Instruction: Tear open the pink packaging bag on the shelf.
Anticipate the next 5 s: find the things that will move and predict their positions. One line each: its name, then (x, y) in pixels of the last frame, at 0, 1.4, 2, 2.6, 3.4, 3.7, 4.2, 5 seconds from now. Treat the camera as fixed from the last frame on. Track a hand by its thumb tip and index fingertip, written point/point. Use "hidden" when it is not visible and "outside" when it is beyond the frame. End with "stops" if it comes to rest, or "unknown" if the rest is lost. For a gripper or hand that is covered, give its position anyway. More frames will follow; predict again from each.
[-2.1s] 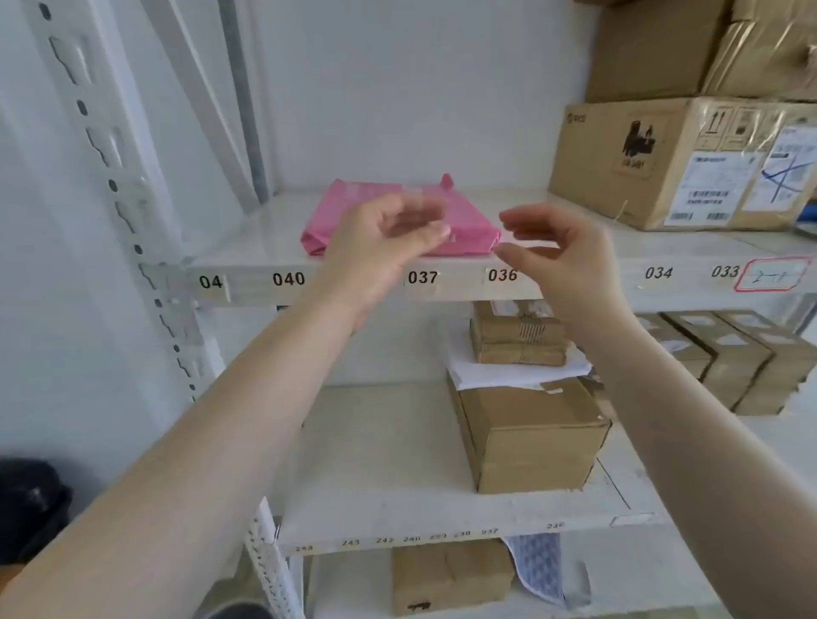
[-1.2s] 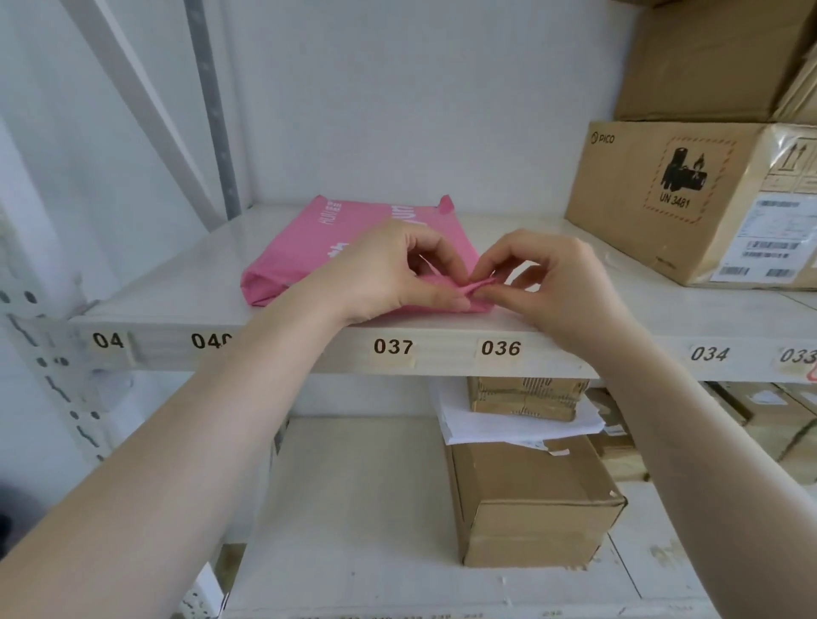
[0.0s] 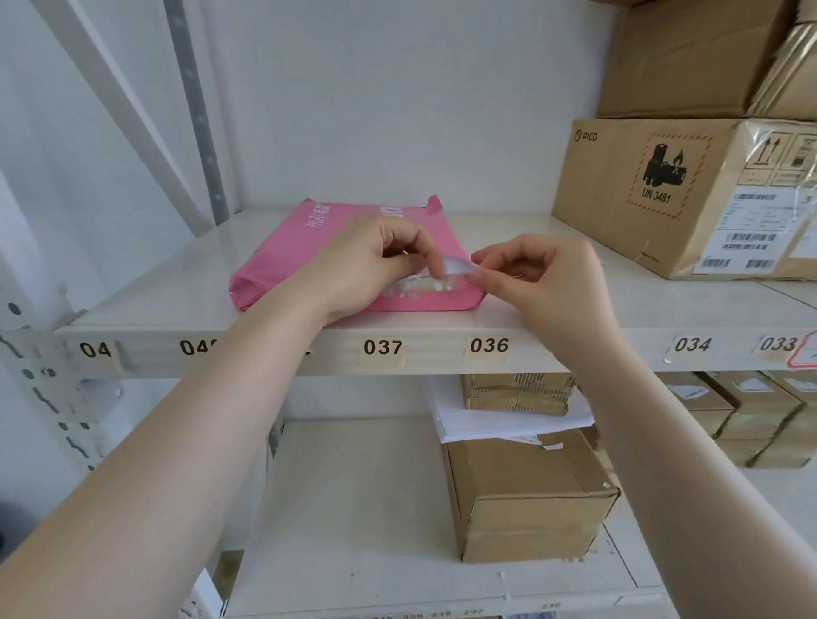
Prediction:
pink packaging bag: (355, 248) (356, 248) (383, 253) (387, 251) (369, 249) (366, 248) (347, 241) (351, 240)
left hand: (428, 262)/(444, 273) (420, 298)/(420, 285) (395, 271)/(374, 253) (393, 267)/(372, 246) (360, 281)/(360, 272) (355, 316)/(342, 306) (326, 309)/(329, 261) (313, 289)/(323, 259)
right hand: (471, 277)/(482, 275) (435, 282)/(441, 260) (407, 293)/(410, 274) (410, 316)/(415, 309) (372, 247)/(379, 245) (376, 247)/(392, 250) (343, 280)/(371, 225) (339, 306)/(376, 214)

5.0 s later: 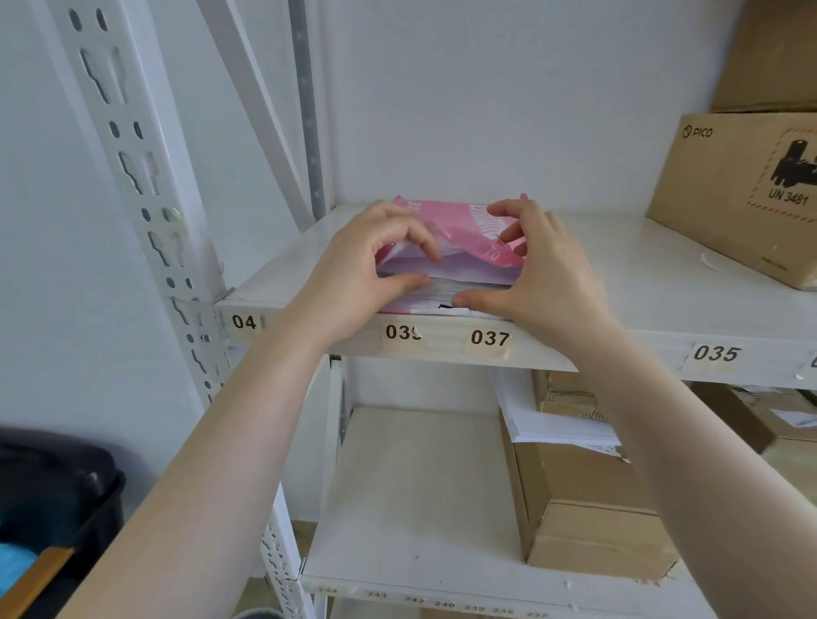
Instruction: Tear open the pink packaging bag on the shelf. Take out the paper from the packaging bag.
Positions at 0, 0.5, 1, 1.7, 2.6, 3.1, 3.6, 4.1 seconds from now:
stack of white paper: hidden hidden (458, 277) (461, 270) (483, 371) (500, 424) (478, 548) outside
left hand: (428, 280)/(441, 253) (452, 280)/(449, 267) (447, 271)/(439, 270) (449, 252)/(440, 259) (419, 428)/(414, 429) (422, 402)/(423, 400) (395, 576)/(400, 568) outside
right hand: (451, 298)/(488, 212) (452, 291)/(491, 207) (454, 290)/(490, 209) (456, 278)/(497, 210) (542, 396)/(527, 393) (587, 454)/(550, 441) (553, 578)/(546, 576) outside

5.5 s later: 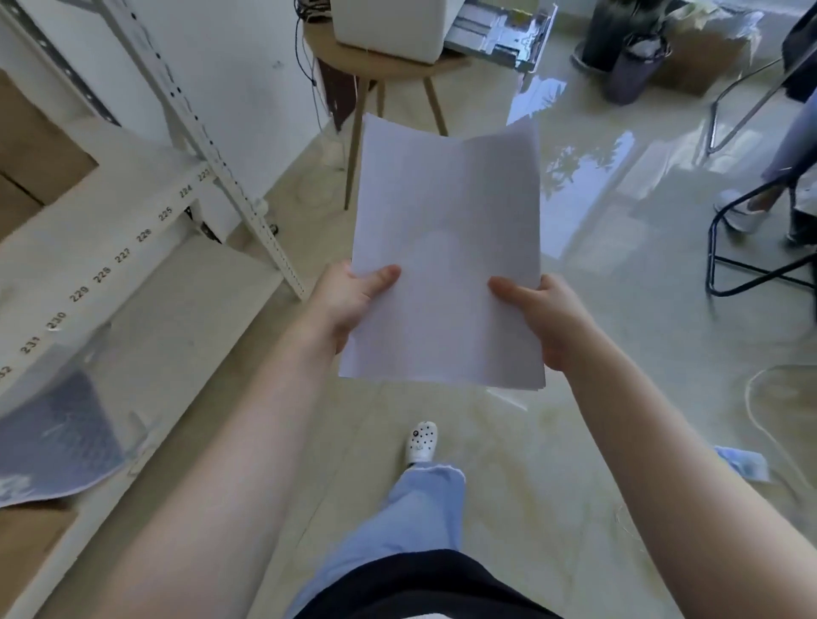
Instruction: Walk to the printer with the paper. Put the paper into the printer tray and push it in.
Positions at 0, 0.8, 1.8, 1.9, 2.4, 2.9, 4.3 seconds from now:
stack of white paper: (446, 258) (679, 31) outside outside outside outside (496, 26)
left hand: (397, 272)/(399, 270) (647, 31)/(638, 42) outside outside outside outside (494, 28)/(485, 58)
right hand: (491, 283)/(488, 287) (704, 54)/(705, 54) outside outside outside outside (508, 15)/(513, 13)

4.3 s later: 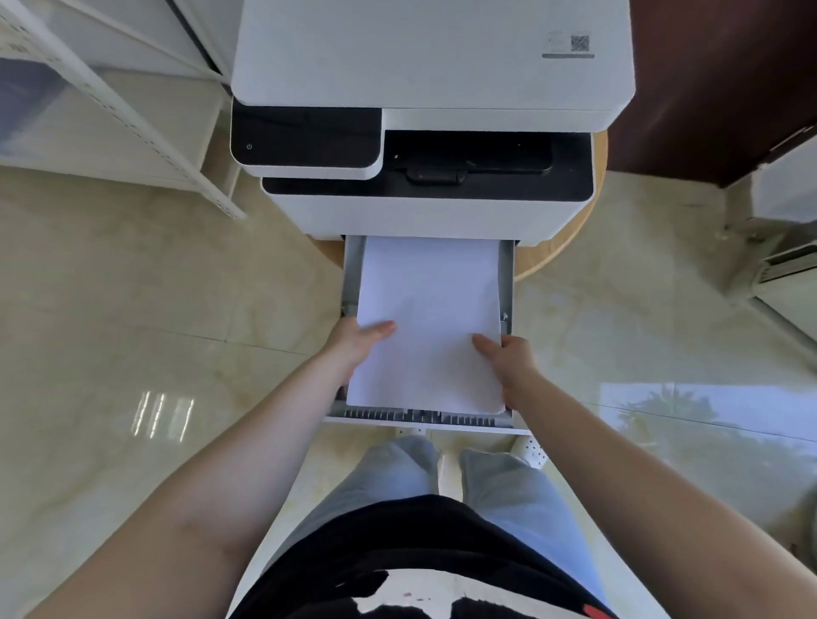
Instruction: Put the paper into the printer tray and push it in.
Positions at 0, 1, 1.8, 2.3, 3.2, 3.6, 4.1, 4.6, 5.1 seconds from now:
stack of white paper: (429, 322) (422, 313) (419, 311) (413, 304) (407, 319) (407, 325) (413, 321) (408, 320) (402, 320)
left hand: (396, 319)/(368, 320) (397, 318)/(373, 329) (384, 280)/(366, 276) (405, 326)/(345, 273) (407, 397)/(348, 312) (397, 398)/(341, 320) (393, 330)/(360, 286) (396, 347)/(344, 285) (389, 398)/(343, 311)
right hand: (470, 337)/(474, 345) (476, 331)/(475, 344) (485, 296)/(501, 277) (448, 339)/(518, 296) (444, 400)/(511, 324) (454, 393)/(513, 329) (468, 337)/(509, 290) (459, 347)/(507, 292) (458, 384)/(513, 323)

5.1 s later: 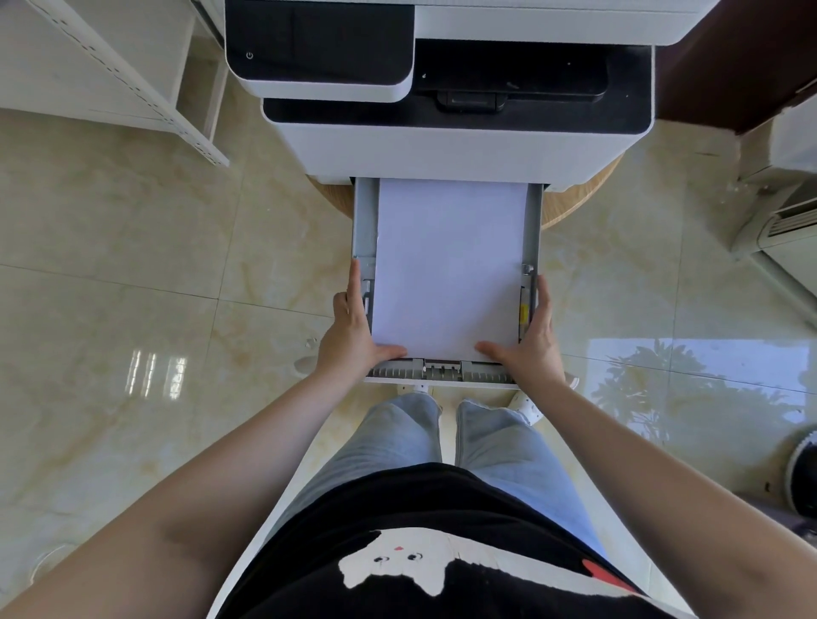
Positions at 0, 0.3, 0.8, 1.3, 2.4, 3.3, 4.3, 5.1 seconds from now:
gray printer paper tray: (446, 287) (446, 287) (446, 287) (446, 287) (446, 287) (443, 268) (446, 198) (447, 180)
left hand: (407, 356)/(357, 264) (366, 316)/(353, 307) (364, 312)/(357, 303) (365, 305)/(364, 309) (377, 317)/(362, 316) (407, 338)/(413, 340) (418, 200)/(415, 219) (421, 176)/(420, 198)
right hand: (480, 341)/(541, 277) (528, 322)/(533, 306) (526, 325)/(521, 332) (524, 318)/(519, 330) (519, 321)/(521, 330) (471, 343)/(465, 343) (469, 207)/(469, 216) (465, 181)/(469, 197)

